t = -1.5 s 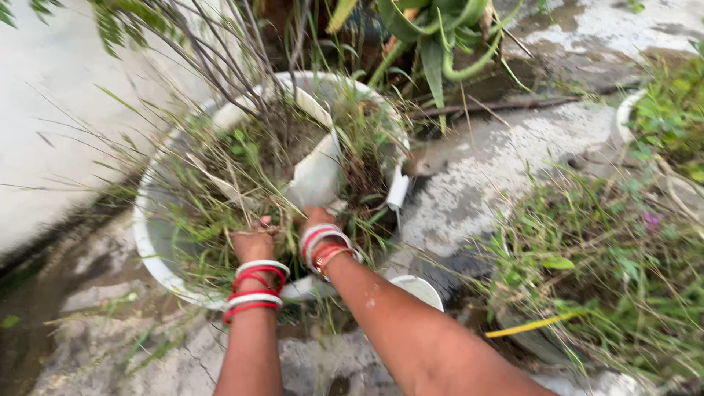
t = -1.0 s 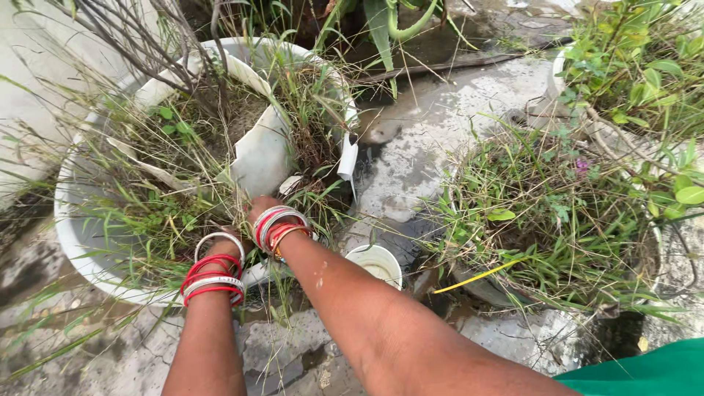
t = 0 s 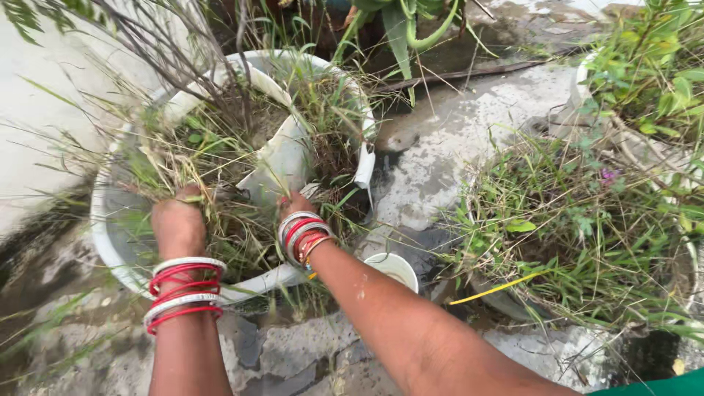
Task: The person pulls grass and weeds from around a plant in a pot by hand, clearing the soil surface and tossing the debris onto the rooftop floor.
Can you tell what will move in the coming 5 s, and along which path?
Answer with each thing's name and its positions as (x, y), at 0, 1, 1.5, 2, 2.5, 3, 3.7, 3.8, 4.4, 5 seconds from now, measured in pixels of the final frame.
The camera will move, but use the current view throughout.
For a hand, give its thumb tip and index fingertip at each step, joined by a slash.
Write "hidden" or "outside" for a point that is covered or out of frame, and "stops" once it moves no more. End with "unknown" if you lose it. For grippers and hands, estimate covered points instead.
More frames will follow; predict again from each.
bunch of long grass with dry stalks: (189, 189) (206, 188) (183, 172) (241, 178) (234, 141) (146, 117) (284, 133) (286, 116) (290, 156) (293, 207)
left hand: (193, 189)/(196, 196) (213, 199)/(217, 205) (190, 159)/(190, 167) (253, 172)/(262, 180) (246, 139)/(245, 138) (200, 133)/(196, 132) (298, 109)/(290, 103) (305, 92)/(296, 89) (299, 176)/(266, 162) (293, 128)/(267, 122)
right hand: (286, 198)/(281, 207) (271, 232)/(265, 211) (269, 221)/(276, 197) (264, 203)/(269, 184) (244, 167)/(249, 148) (245, 219)/(272, 167) (362, 261)/(371, 208) (395, 282)/(401, 229) (572, 294)/(556, 263) (529, 262)/(507, 236)

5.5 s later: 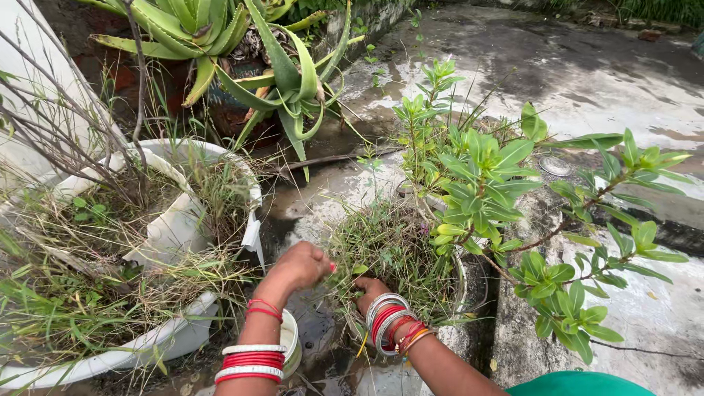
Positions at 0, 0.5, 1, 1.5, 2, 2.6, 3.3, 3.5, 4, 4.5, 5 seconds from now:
clump of green leafy weeds: hidden hidden hidden hidden hidden (347, 258) (347, 262) (347, 265) (351, 252) (354, 232) (378, 212)
left hand: (329, 268)/(324, 270) (334, 291)/(330, 278) (342, 245)/(346, 242) (340, 244)/(346, 237) (348, 247)/(357, 242) (322, 244)/(328, 246) (317, 243)/(330, 246) (319, 244)/(333, 247) (326, 259)/(332, 263) (327, 266)/(335, 264) (363, 282)/(376, 267)
right hand: (360, 301)/(356, 282) (358, 300)/(352, 284) (354, 296)/(351, 283) (338, 257)/(325, 260) (341, 305)/(345, 303) (334, 295)/(340, 298) (351, 288)/(352, 287) (359, 290)/(358, 285) (367, 264)/(367, 262) (360, 250)/(359, 251) (380, 228)/(371, 235)

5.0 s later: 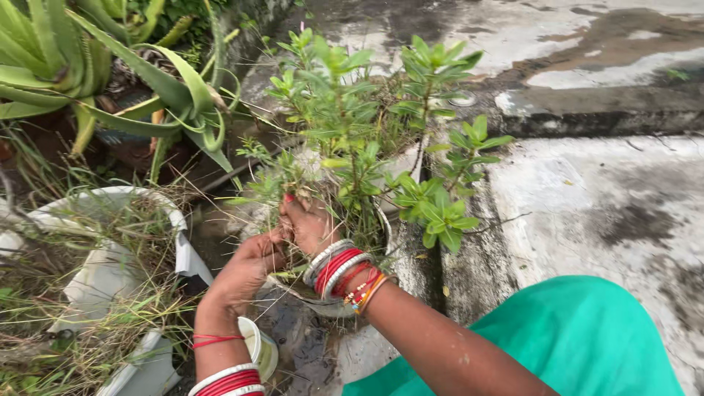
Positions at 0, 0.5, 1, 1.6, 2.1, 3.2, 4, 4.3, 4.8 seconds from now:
clump of green leafy weeds: (280, 192) (270, 203) (255, 252) (186, 271) (212, 298) stops
left hand: (284, 261)/(292, 243) (296, 252)/(287, 237) (277, 251)/(277, 233) (263, 335)/(255, 332) (264, 345)/(256, 338) (297, 268)/(303, 269) (297, 256)/(306, 238) (308, 254)/(308, 236) (302, 251)/(303, 237)
right hand: (290, 206)/(287, 216) (283, 212)/(281, 219) (270, 240)/(267, 232) (226, 255)/(204, 238) (223, 327)/(217, 296) (341, 252)/(332, 226) (336, 250)/(338, 239) (346, 242)/(341, 242) (346, 223)/(351, 235)

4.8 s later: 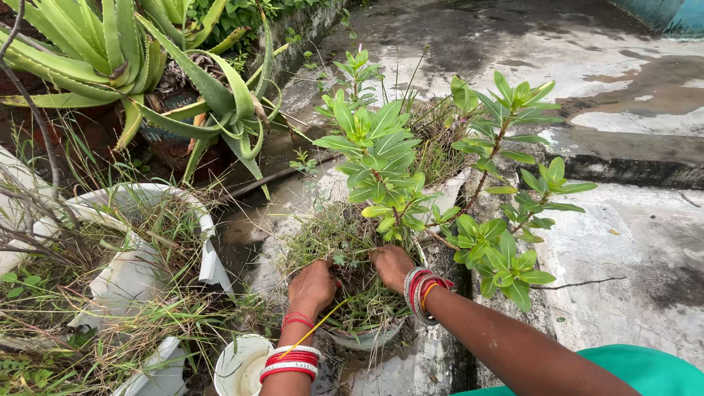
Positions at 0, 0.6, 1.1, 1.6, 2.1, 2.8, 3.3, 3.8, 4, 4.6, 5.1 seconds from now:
small tuft of thin grass: hidden (369, 245) (369, 248) (366, 243) (300, 245) (75, 279) hidden hidden hidden hidden hidden
left hand: (333, 282)/(334, 266) (340, 275)/(332, 269) (335, 262)/(330, 265) (329, 265)/(326, 266) (265, 240)/(302, 243) (62, 299)/(87, 287) (211, 306)/(182, 299) (327, 297)/(302, 293) (306, 289)/(298, 287) (286, 279)/(286, 288) (304, 287)/(295, 285)
right hand: (378, 256)/(381, 269) (383, 262)/(365, 240) (376, 255)/(374, 248) (380, 262)/(383, 257) (290, 264)/(297, 268) (258, 309)/(244, 257) (389, 299)/(401, 295) (387, 303)/(388, 295) (375, 305)/(377, 298) (332, 319)/(320, 312) (339, 320)/(345, 319)

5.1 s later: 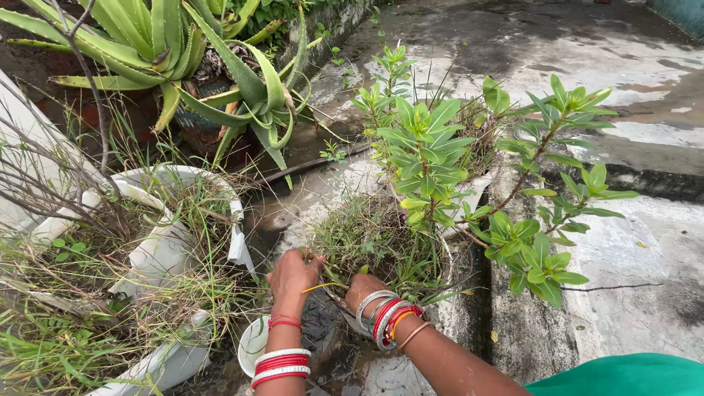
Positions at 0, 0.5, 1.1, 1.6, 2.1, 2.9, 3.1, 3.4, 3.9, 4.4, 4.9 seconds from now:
small wisp of grass: hidden (304, 235) (319, 243) (302, 247) (260, 216) hidden hidden hidden hidden hidden hidden
left hand: (324, 261)/(315, 260) (338, 267)/(318, 260) (328, 244)/(320, 247) (303, 245)/(303, 243) (265, 228)/(272, 230) (323, 285)/(334, 276) (360, 305)/(375, 294) (384, 298)/(393, 277) (391, 288)/(392, 279) (394, 282)/(388, 266) (375, 275)/(371, 287)
right hand: (354, 296)/(360, 296) (358, 293)/(359, 289) (337, 318)/(348, 291) (344, 279)/(350, 283) (341, 283)/(338, 283) outside (425, 334)/(427, 329) (426, 317)/(438, 306) (400, 236)/(405, 233) (415, 231)/(419, 236) (414, 232)/(418, 240)

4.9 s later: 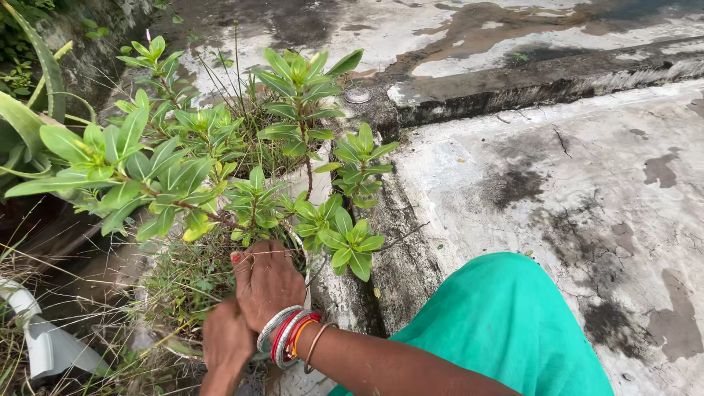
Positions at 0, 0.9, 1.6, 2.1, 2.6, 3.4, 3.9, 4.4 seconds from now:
tuft of green grass with roots: hidden (167, 290) (195, 285) (185, 305) (210, 280) (211, 277) (217, 279) (201, 273)
left hand: (238, 305)/(242, 319) (181, 312)/(192, 300) (214, 311)/(212, 309) (162, 314)/(175, 308) (240, 305)/(220, 272) (245, 326)/(230, 286) (239, 302)/(227, 296) (234, 311)/(228, 299)
right hand: (235, 254)/(251, 256) (216, 337)/(212, 299) (215, 315)/(218, 295) (258, 274)/(263, 275) (242, 286)/(233, 280) (218, 253)/(228, 268) (226, 268)/(232, 277) (219, 273)/(231, 271)

